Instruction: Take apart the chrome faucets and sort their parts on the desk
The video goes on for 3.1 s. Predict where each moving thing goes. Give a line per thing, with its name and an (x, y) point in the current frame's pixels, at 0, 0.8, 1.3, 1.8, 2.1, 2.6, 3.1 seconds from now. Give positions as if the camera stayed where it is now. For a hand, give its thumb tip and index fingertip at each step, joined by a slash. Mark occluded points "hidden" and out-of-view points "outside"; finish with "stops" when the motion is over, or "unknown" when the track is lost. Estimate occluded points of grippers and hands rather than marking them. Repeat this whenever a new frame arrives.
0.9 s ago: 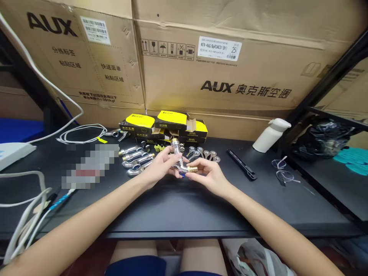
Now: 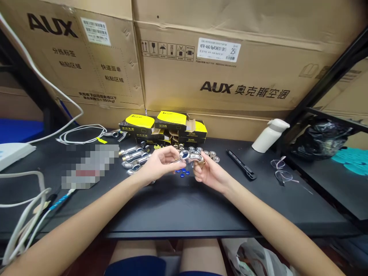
chrome faucet with brass fittings: (190, 156) (187, 151) (187, 149) (187, 149) (184, 150) (184, 162) (166, 145)
left hand: (186, 165)/(180, 160) (185, 162)/(185, 153) (183, 160)/(182, 153) (183, 158)/(181, 153) (178, 151)/(179, 151) (182, 155)/(181, 158) (170, 142)/(171, 147)
right hand: (201, 151)/(196, 165) (203, 152)/(200, 154) (203, 151)/(201, 153) (203, 151)/(201, 153) (197, 159)/(196, 159) (191, 170)/(190, 162) (203, 150)/(200, 150)

